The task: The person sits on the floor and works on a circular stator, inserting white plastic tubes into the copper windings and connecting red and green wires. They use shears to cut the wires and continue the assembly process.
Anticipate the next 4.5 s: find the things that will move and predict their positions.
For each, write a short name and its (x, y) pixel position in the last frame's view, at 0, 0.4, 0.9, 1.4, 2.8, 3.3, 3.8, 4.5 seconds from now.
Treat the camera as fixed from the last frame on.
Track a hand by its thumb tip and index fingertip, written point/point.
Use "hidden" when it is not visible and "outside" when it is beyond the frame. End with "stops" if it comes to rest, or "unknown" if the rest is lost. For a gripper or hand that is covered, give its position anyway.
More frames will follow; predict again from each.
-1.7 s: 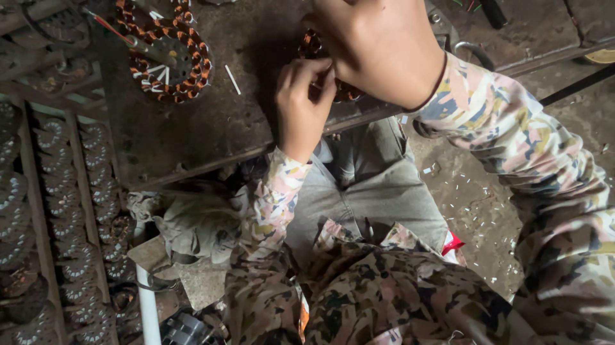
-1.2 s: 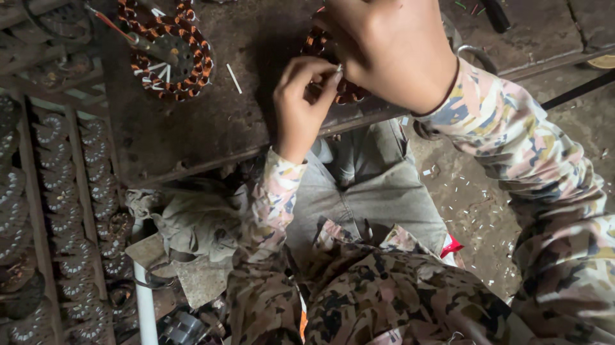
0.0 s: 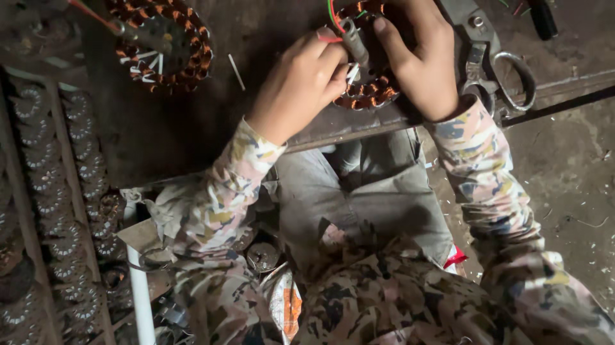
short white plastic tube: (353, 73) (350, 76) (349, 77) (349, 76) (342, 65) (347, 70) stops
left hand: (344, 72)/(339, 60) (344, 72)/(341, 60) (343, 72)/(339, 58) (340, 70)/(338, 58) (351, 77)/(344, 76) (348, 77)/(338, 76) (349, 74)/(342, 72) (343, 74)/(340, 61)
right hand: (387, 26)/(389, 6) (384, 28)/(385, 10) (383, 28)/(383, 7) (386, 30)/(386, 7) (387, 35)/(389, 10) (381, 43)/(386, 15) stops

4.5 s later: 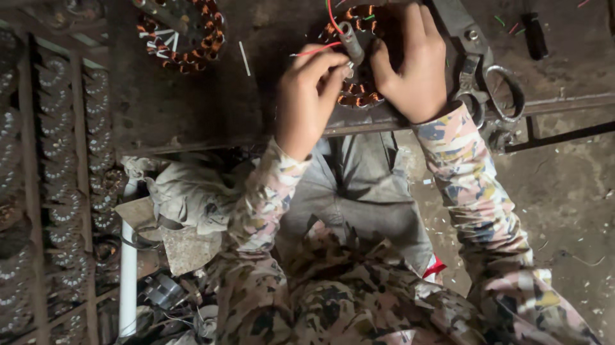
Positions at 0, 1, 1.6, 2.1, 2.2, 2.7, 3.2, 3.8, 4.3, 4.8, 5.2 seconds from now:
copper-wound stator with shaft and red and green wires: (361, 58) (365, 55) (362, 54) (362, 55) (361, 55) (361, 60) (363, 57) (364, 52) (368, 54) (365, 67) (368, 74)
short white plastic tube: (349, 67) (344, 61) (337, 60) (337, 60) (337, 60) (337, 60) (337, 60) (337, 60) hidden hidden hidden
left hand: (345, 67)/(343, 54) (333, 55)/(336, 42) (315, 65)/(314, 38) (312, 54)/(315, 42) (314, 56)/(315, 43) (323, 59)/(316, 47) (323, 66)/(319, 43) (323, 67)/(320, 37) (362, 36)/(364, 13) (264, 6)/outside (321, 27)/(320, 10)
right hand: (387, 45)/(392, 14) (387, 42)/(394, 15) (385, 40)/(392, 9) (386, 41)/(387, 7) (386, 41)/(388, 7) (380, 45)/(384, 16) (384, 42)/(389, 17) (389, 39)/(392, 11) (386, 36)/outside (389, 55)/(396, 24) (394, 60)/(403, 40)

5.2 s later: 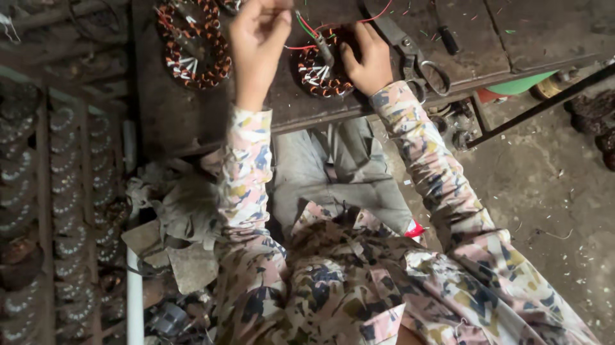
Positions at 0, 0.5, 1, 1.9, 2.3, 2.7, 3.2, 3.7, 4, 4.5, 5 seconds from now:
copper-wound stator with shaft and red and green wires: (329, 63) (329, 63) (335, 59) (381, 83) stops
left hand: (286, 16)/(284, 3) (269, 82)/(267, 77) (262, 82)/(261, 82) (329, 156)/(329, 152) (323, 160)/(321, 156) (261, 69)/(253, 59) unknown
right hand: (345, 45)/(348, 29) (348, 45)/(347, 29) (354, 44)/(368, 18) (445, 230)/(441, 224) (444, 220)/(441, 211) (464, 215)/(462, 206) (447, 199)/(443, 190) (416, 211)/(417, 194) (431, 200)/(437, 187) (424, 198)/(428, 187) (431, 201)/(434, 191)

